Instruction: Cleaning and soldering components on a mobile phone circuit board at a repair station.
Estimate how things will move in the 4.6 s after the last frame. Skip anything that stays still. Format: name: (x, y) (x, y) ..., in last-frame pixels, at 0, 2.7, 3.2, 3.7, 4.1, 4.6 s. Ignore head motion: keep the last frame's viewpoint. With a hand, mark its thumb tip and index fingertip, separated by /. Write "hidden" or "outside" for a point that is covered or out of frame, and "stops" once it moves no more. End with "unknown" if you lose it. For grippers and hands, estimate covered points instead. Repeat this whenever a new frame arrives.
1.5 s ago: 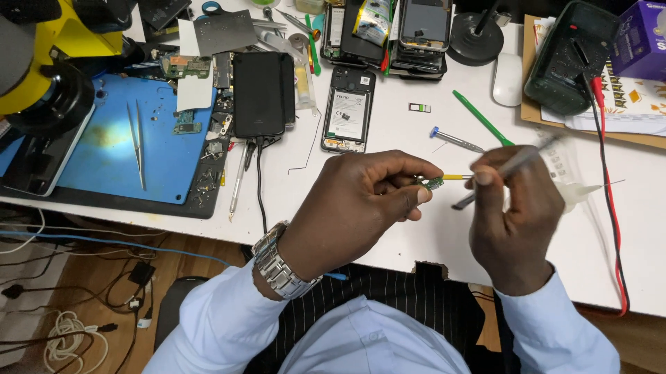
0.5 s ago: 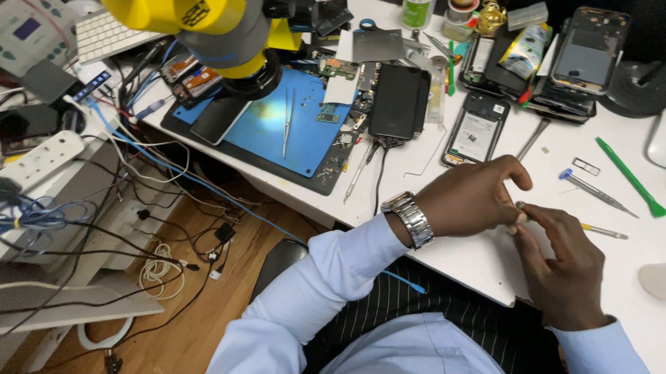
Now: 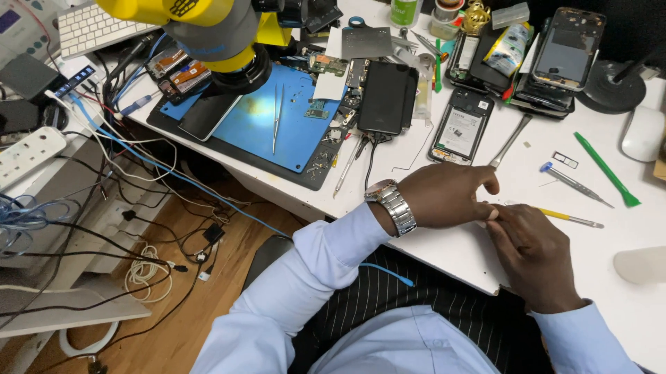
small green charging board: (490, 211) hidden hidden (546, 236) (536, 248) (520, 250)
left hand: (493, 214)/(488, 194) (202, 293)/(215, 281) (216, 224)/(224, 213) (268, 74)/(257, 40) (272, 65)/(252, 23) (273, 104)/(227, 40)

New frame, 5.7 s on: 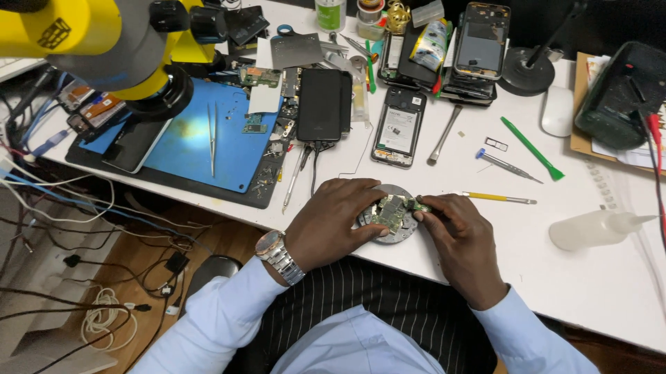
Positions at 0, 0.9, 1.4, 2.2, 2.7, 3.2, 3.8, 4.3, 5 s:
small green charging board: (418, 207) (418, 205) (419, 204) (401, 210) (399, 211) (402, 211) (411, 214) (404, 220) (383, 212)
green phone motherboard: (385, 213) (284, 122) (224, 87) (216, 89) stops
left hand: (387, 229)/(387, 191) (298, 130)/(281, 112) (236, 87)/(187, 70) (399, 216)/(403, 196) (396, 204)/(393, 201) (390, 201)/(395, 194) (399, 221)/(402, 220) (396, 228)/(396, 227) (373, 230)/(376, 223)
right hand: (418, 210)/(421, 199) (421, 216)/(422, 202) (421, 214)/(422, 200) (400, 217)/(401, 206) (396, 218)/(395, 207) (399, 218)/(398, 205) (422, 217)/(425, 222) (409, 219)/(415, 223) (391, 232)/(386, 222)

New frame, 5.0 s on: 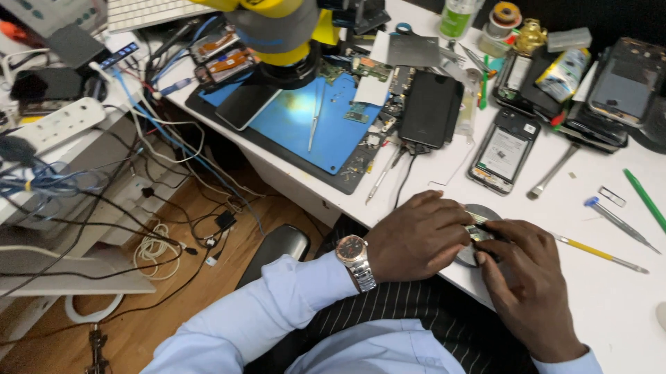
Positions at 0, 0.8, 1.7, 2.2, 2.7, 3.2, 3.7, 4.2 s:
small green charging board: (478, 233) (488, 239) (468, 237) (464, 235) (463, 230) (467, 239) stops
round gray circuit board holder: (476, 234) (479, 237) (467, 232) (465, 230) (465, 229) (464, 236) stops
left hand: (461, 247)/(466, 241) (214, 87)/(221, 79) outside unknown
right hand: (481, 254)/(478, 243) (465, 269)/(491, 226) (444, 265)/(479, 224) (443, 267)/(474, 222) (444, 264)/(472, 221) (447, 270)/(472, 228) stops

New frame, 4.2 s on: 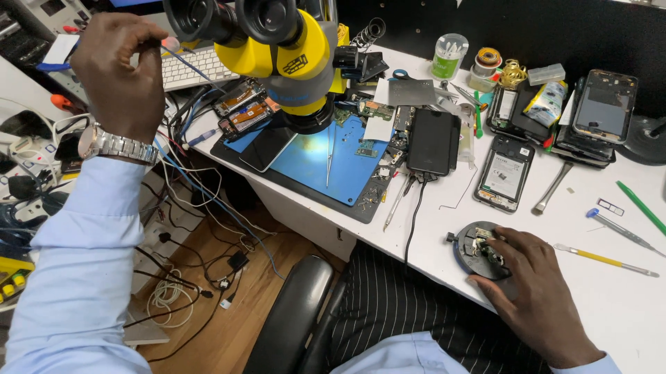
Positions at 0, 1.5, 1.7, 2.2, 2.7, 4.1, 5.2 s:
soldering iron with blue cord: hidden (247, 156) (246, 153) (243, 138) (225, 120) hidden (508, 232)
left hand: (145, 44)/(162, 34) (224, 101)/(237, 99) (231, 102)/(242, 76) (231, 78)/(242, 87) (225, 85)/(231, 89) (55, 10)/(90, 45) (515, 292)/(515, 271)
right hand: (473, 281)/(488, 239) (229, 127)/(231, 102) (230, 127)/(228, 96) (229, 100)/(233, 90) (217, 96)/(218, 90) (287, 207)/(272, 178) (517, 271)/(515, 225)

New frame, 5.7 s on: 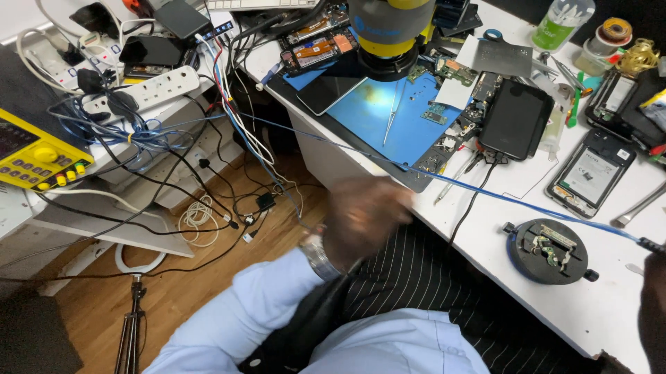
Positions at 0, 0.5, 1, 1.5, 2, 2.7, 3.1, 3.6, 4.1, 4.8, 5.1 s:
soldering iron with blue cord: (630, 217) (649, 205) (536, 160) (437, 158) (314, 108) (472, 36) (358, 66) (359, 153) (310, 177) (197, 176) (301, 158)
bunch of USB charging cables: (239, 119) (241, 118) (247, 123) (254, 126) (222, 135) (205, 122) (221, 129) (237, 134) (248, 135) (235, 89) (235, 89)
left hand: (384, 191)/(406, 200) (267, 122)/(250, 125) (233, 115)/(242, 122) (264, 139)/(270, 129) (239, 148)/(270, 129) (188, 107)/(215, 104) (223, 121)/(228, 130) (225, 133)/(250, 128) (277, 174)/(297, 152) (195, 177)/(173, 186) (284, 175)/(242, 197)

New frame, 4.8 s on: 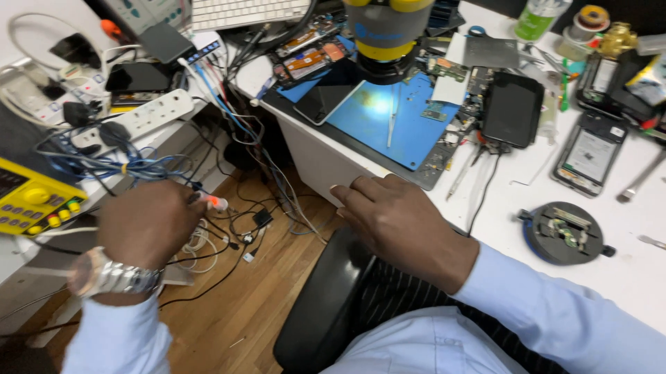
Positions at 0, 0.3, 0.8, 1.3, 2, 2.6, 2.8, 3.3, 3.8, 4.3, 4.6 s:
round gray circuit board holder: (564, 232) (564, 232) (564, 232) (564, 232) (564, 232) (564, 232) (564, 232) (564, 232) (573, 210) (629, 188) (629, 188)
soldering iron with blue cord: (213, 202) (339, 173) outside (648, 274) (634, 223) (620, 242) (625, 246) (620, 235) (619, 220) (624, 230) (645, 226)
left hand: (213, 203)/(189, 214) (326, 193)/(284, 219) outside (620, 276)/(618, 265) (651, 240)/(649, 238) (630, 260)/(611, 266) (633, 270)/(599, 268) (546, 258)/(561, 186) (547, 245)/(565, 188) (606, 212)/(577, 226) (594, 169)/(589, 174)
right hand: (341, 211)/(334, 191) (395, 234)/(402, 181) outside (615, 292)/(627, 287) (615, 260)/(620, 217) (584, 264)/(602, 241) (596, 266)/(602, 246) (595, 253)/(593, 239) (598, 237)/(597, 219) (605, 242)/(606, 224) (606, 242)/(624, 223)

